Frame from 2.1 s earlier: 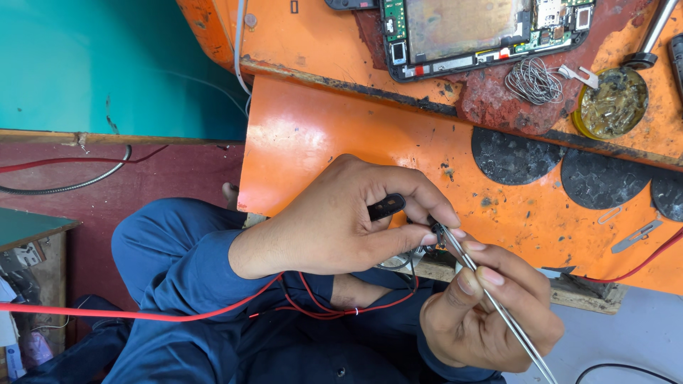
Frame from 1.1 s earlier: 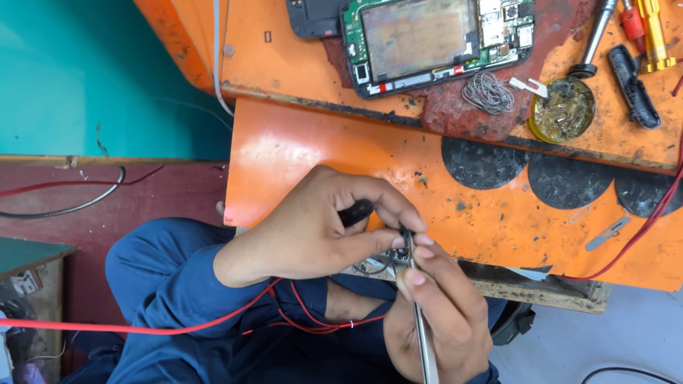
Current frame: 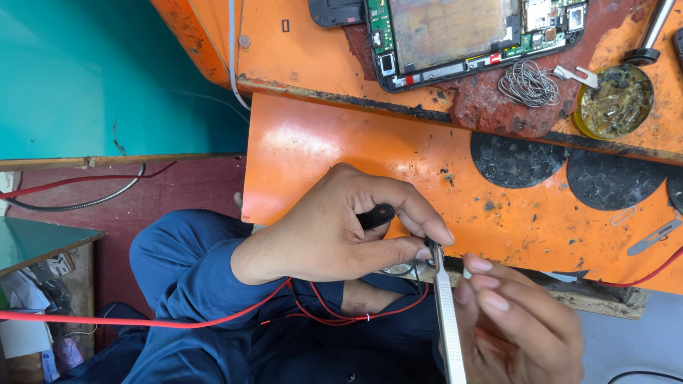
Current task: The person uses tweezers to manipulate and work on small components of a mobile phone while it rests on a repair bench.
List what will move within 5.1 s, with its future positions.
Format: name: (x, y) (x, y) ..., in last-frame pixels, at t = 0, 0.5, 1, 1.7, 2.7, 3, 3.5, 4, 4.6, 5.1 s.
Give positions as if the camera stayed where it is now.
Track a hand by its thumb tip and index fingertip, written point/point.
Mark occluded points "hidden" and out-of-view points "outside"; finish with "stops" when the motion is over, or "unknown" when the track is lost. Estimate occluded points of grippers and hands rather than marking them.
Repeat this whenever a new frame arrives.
right hand: (448, 280)/(491, 290) (457, 276)/(501, 282) (448, 288)/(456, 269) (423, 332)/(429, 286) (437, 221)/(437, 203) (437, 224)/(441, 207) (430, 222)/(433, 207) (511, 225)/(539, 202) (454, 302)/(475, 313) (288, 303)/(299, 257)

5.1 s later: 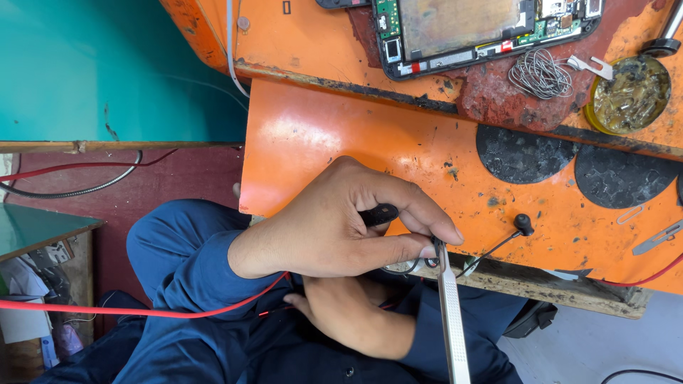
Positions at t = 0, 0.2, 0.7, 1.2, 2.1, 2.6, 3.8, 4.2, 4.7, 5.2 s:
red multi-head charging cable: (277, 282) (275, 281) (267, 292) (264, 293) (262, 296) (262, 297) (259, 298) stops
right hand: (288, 295)/(300, 249) (291, 298)/(288, 248) (364, 288)/(365, 260) (359, 281)/(369, 259) (360, 311)/(366, 290) (364, 266)/(383, 258) (366, 265)/(368, 249) (361, 260)/(367, 248) (351, 253)/(359, 240) (351, 268)/(358, 249)

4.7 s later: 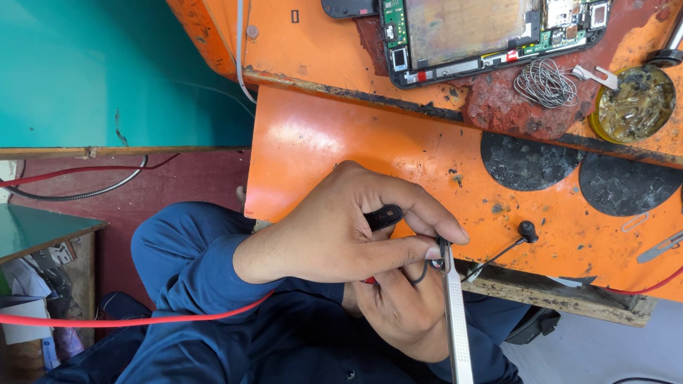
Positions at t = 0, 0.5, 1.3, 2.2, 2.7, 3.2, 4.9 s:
right hand: (356, 253)/(366, 240) (357, 268)/(365, 249) (495, 314)/(499, 333) (502, 238)/(528, 238) (492, 218)/(500, 213) (476, 223)/(482, 214) (458, 236)/(461, 218)

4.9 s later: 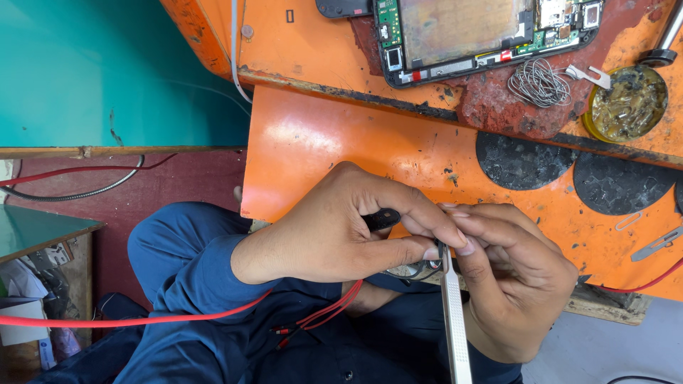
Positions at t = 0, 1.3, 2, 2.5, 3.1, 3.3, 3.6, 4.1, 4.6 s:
right hand: (457, 236)/(459, 218) (453, 235)/(455, 211) (460, 215)/(471, 196) (461, 211)/(491, 179) (452, 215)/(491, 177) (451, 216)/(492, 177) (450, 218)/(491, 177) (447, 217)/(491, 177) (441, 223)/(487, 192)

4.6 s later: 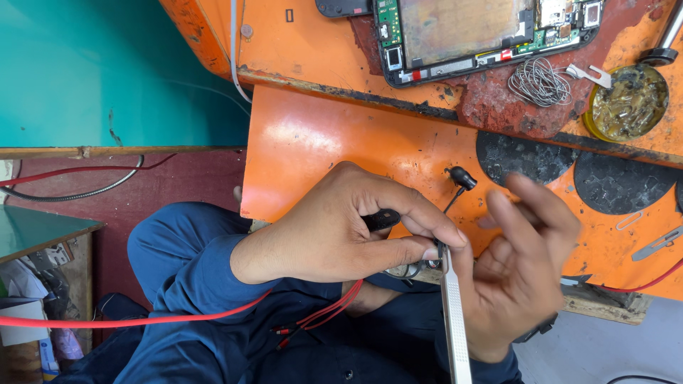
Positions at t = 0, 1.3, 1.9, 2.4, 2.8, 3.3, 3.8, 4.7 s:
metal tweezers: (455, 316) (514, 317) (499, 317) (515, 315) (499, 313) (497, 320) (508, 333) (636, 339)
black neckband earphones: (390, 222) (397, 218) (397, 216) (394, 217) (394, 214) (397, 214) (404, 212) (439, 188)
left hand: (424, 253)/(452, 242) (436, 252)/(457, 238) (434, 243)/(442, 226) (430, 245)/(442, 226) (430, 238)/(447, 221) (435, 240)/(455, 218) (441, 237)/(463, 214) (474, 209)/(497, 171)
right hand: (441, 222)/(487, 191) (500, 299)/(532, 298) (488, 296)/(522, 306) (494, 288)/(527, 293) (476, 280)/(516, 289) (472, 283)/(508, 285) (472, 283)/(505, 287) (545, 252)/(576, 249)

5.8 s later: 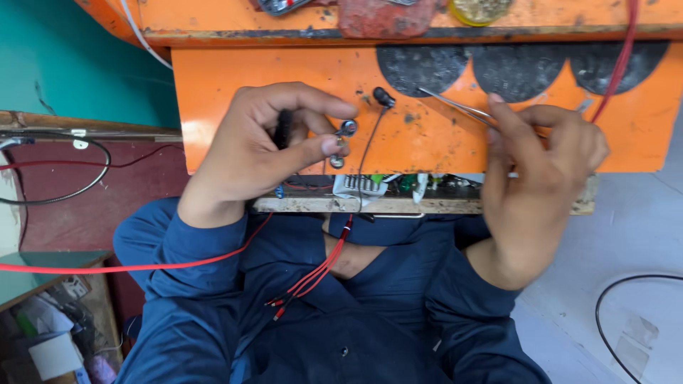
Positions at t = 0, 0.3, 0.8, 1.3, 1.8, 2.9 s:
metal tweezers: (496, 119) (401, 136) stops
black neckband earphones: (304, 133) (228, 176) (107, 335) outside (24, 292) (194, 364)
red multi-head charging cable: (243, 247) (243, 247) (243, 247) (243, 247) (243, 247) outside
wooden bench drawer: (416, 198) (416, 198) (273, 297) (230, 276) (317, 243) (358, 343)
left hand: (333, 145)/(344, 116) (255, 182)/(257, 155) (114, 335)/(112, 307) outside/(12, 375) (13, 282)/(16, 237) outside/(99, 324)
right hand: (494, 139)/(491, 109) (382, 189)/(387, 169) (281, 300)/(290, 291) (241, 286)/(257, 277) (326, 253)/(361, 253) outside/(279, 379)

